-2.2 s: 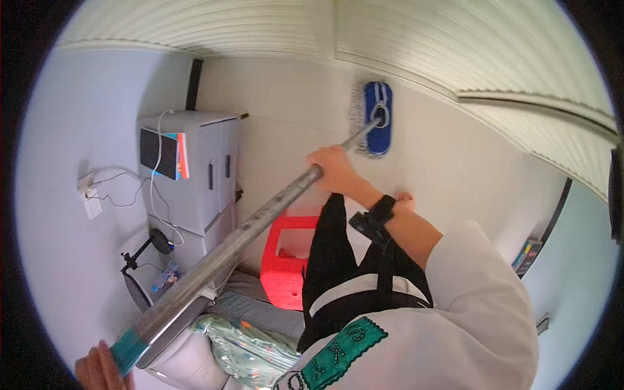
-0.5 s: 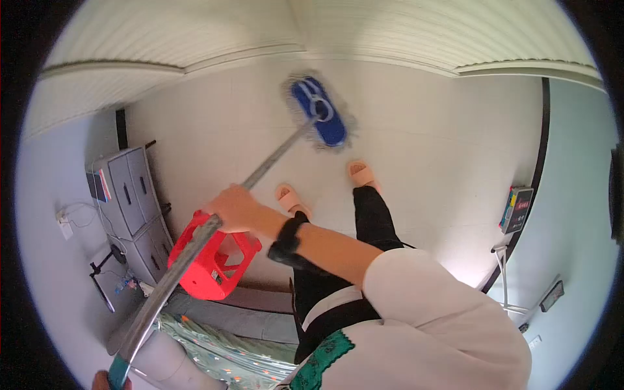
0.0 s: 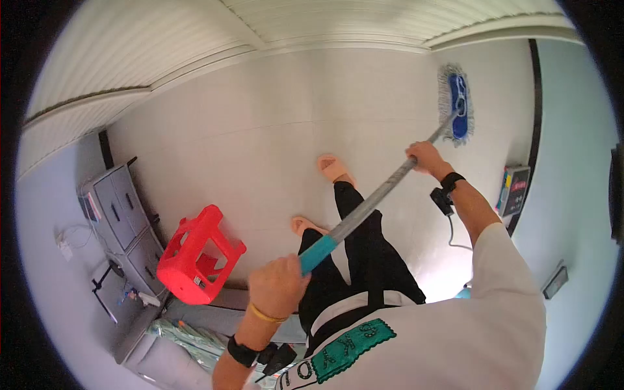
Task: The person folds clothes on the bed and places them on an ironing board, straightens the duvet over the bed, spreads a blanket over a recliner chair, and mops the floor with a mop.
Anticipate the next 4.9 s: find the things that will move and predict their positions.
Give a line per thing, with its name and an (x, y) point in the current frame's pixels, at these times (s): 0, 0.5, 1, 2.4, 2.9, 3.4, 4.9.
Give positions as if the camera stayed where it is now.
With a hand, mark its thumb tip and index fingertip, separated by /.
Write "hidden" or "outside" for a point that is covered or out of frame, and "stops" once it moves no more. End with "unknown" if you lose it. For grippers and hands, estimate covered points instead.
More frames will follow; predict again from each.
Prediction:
blue flat mop with metal handle: (402, 173) (300, 267) (228, 322) (335, 363) hidden hidden (286, 326)
red plastic stool: (198, 257) (198, 257) (198, 257) (198, 257) (198, 257) hidden (138, 161)

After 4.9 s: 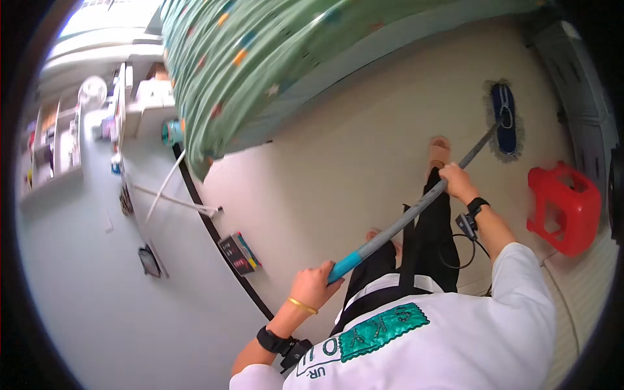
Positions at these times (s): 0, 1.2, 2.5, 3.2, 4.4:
blue flat mop with metal handle: (436, 192) (261, 264) (225, 315) (260, 341) (299, 377)
left hand: (342, 278)/(332, 269) (240, 317)/(237, 315) (202, 364)/(197, 362) (207, 362)/(206, 362) (270, 381)/(271, 380)
right hand: (445, 180)/(443, 176) (297, 236)/(292, 234) (228, 315)/(228, 315) (267, 315)/(269, 317) (314, 366)/(314, 368)

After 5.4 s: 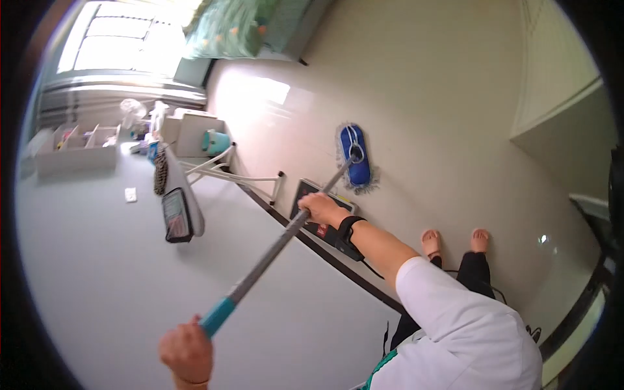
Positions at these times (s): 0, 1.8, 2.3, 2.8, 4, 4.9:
blue flat mop with metal handle: (300, 218) hidden (589, 277) hidden (442, 318) (465, 286)

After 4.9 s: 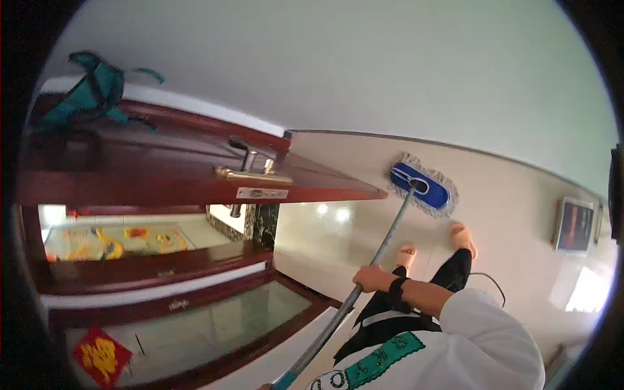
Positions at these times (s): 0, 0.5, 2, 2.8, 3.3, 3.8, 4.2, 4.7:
blue flat mop with metal handle: (378, 257) (418, 268) (338, 162) (327, 160) (329, 152) (387, 189) (481, 282) (503, 336)
left hand: outside/(271, 387) outside (394, 192)/(388, 198) (338, 191)/(350, 186) (367, 165)/(371, 168) (456, 260)/(458, 240) unknown
right hand: (364, 285)/(361, 284) (420, 295)/(419, 294) (344, 167)/(343, 167) (338, 172)/(340, 169) (335, 160)/(335, 157) (392, 192)/(388, 190) (491, 296)/(491, 293) (509, 346)/(508, 347)

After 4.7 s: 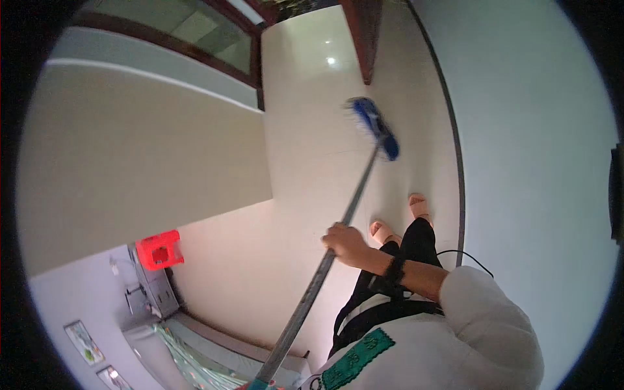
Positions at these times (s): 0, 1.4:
blue flat mop with metal handle: (348, 216) (155, 24)
dark red wooden door: (365, 34) outside
left hand: outside/(261, 387) (126, 43)/(125, 42)
right hand: (330, 245)/(331, 243) outside

